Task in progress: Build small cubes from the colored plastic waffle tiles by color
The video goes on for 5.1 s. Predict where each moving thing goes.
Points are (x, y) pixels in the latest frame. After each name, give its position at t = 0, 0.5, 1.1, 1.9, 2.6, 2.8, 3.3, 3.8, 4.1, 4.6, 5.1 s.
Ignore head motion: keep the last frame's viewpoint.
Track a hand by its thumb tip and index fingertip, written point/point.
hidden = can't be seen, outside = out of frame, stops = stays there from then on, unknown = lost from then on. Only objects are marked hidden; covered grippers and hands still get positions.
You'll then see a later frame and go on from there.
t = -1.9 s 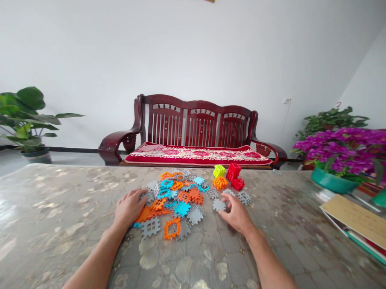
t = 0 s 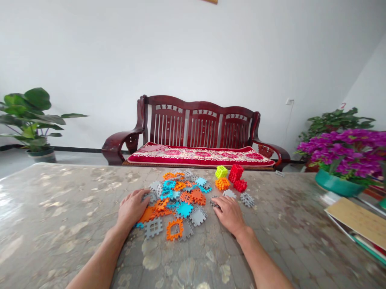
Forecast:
gray four-hole waffle tile: (216, 205) (215, 204) (220, 200) (205, 203) (248, 195) (247, 196) (249, 195) (248, 200) (247, 197) stops
right hand: (216, 208)/(211, 202) (216, 207)/(212, 201) (222, 196)/(219, 193) (208, 211)/(205, 196) (250, 199)/(257, 191) (248, 200)/(256, 192) (251, 199)/(257, 195) (249, 205)/(253, 197) (248, 201)/(253, 195) (218, 208)/(215, 201) (201, 219)/(197, 214)

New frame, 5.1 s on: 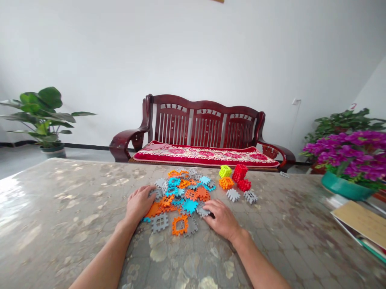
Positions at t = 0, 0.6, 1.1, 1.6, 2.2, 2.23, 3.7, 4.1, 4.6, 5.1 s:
solid gray waffle tile: (204, 211) (221, 194) (219, 201) (218, 201) (236, 191) stops
gray four-hole waffle tile: hidden (212, 198) (210, 204) (210, 204) (210, 204) (210, 204) (210, 203) (209, 209) (209, 206) (212, 207)
gray four-hole waffle tile: hidden hidden (205, 194) (205, 194) (205, 194) (205, 194) (205, 194) (205, 194) (203, 199) (201, 204)
right hand: (205, 216)/(201, 211) (219, 197)/(220, 191) (224, 205)/(221, 194) (221, 207)/(219, 194) (234, 195)/(240, 189) (234, 195)/(240, 189) (212, 206)/(211, 202) (208, 210)/(207, 212) (210, 210)/(206, 207) (217, 211)/(206, 204)

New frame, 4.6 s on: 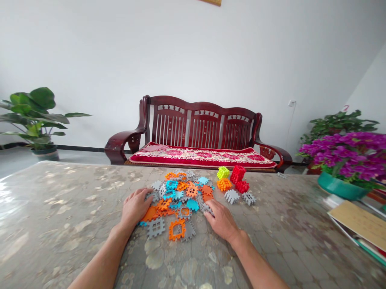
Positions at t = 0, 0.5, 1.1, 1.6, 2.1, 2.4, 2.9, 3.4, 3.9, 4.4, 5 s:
gray four-hole waffle tile: (207, 209) (210, 210) (213, 209) (216, 207) (216, 204) (216, 204) (215, 206) (215, 210) (240, 191) (251, 195) (238, 193)
right hand: (208, 213)/(204, 209) (216, 214)/(204, 207) (214, 202)/(212, 197) (219, 201)/(218, 198) (219, 205)/(215, 195) (218, 206)/(214, 194) (218, 209)/(214, 196) (219, 218)/(212, 202) (237, 193)/(243, 186) (248, 195)/(260, 191) (235, 195)/(240, 187)

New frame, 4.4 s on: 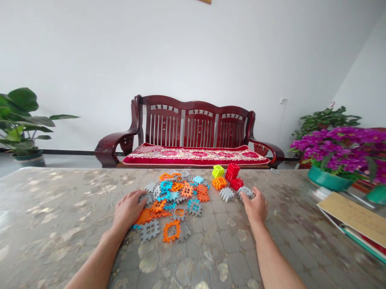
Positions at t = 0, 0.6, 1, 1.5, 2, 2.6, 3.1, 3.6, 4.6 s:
gray four-hole waffle tile: (245, 192) (232, 191) (216, 195) stops
gray four-hole waffle tile: (194, 206) (194, 206) (194, 206) (194, 206) (195, 207) (201, 213) (201, 213) (218, 198) (244, 193)
right hand: (243, 192)/(253, 187) (230, 192)/(235, 184) (217, 201)/(218, 188) (215, 202)/(212, 195) (200, 216)/(196, 201) (213, 206)/(202, 201) (199, 219)/(199, 201) (212, 199)/(215, 186) (244, 195)/(251, 188)

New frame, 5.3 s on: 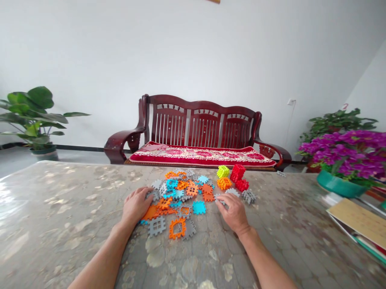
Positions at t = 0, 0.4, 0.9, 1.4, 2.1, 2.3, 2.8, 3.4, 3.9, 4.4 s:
solid gray waffle tile: (189, 229) (189, 229) (189, 225) (198, 212) (197, 218) (202, 213) (228, 202) (244, 200) (243, 203) (244, 206)
orange open-center waffle tile: (177, 229) (177, 229) (178, 225) (188, 208) stops
right hand: (218, 201)/(216, 199) (191, 241)/(191, 219) (190, 232)/(191, 228) (207, 205)/(203, 211) (197, 230)/(194, 208) (202, 220)/(199, 202) (224, 201)/(225, 192) (243, 201)/(245, 195) (244, 205)/(243, 200) (224, 204)/(219, 200)

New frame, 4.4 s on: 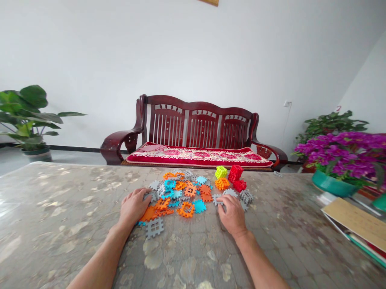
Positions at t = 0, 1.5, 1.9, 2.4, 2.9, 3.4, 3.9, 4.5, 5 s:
left hand: (149, 195)/(151, 191) (149, 196)/(151, 191) (149, 195)/(151, 191) (149, 195)/(151, 191) (149, 196)/(151, 191) (152, 198)/(157, 192) (157, 195)/(161, 192) (153, 187)/(156, 185) (154, 190)/(157, 186)
right hand: (222, 205)/(217, 201) (216, 207)/(214, 203) (220, 208)/(219, 204) (210, 211)/(205, 207) (204, 214)/(199, 212) (203, 214)/(198, 213) (203, 212)/(199, 213) (192, 197)/(187, 199) (192, 194)/(187, 192)

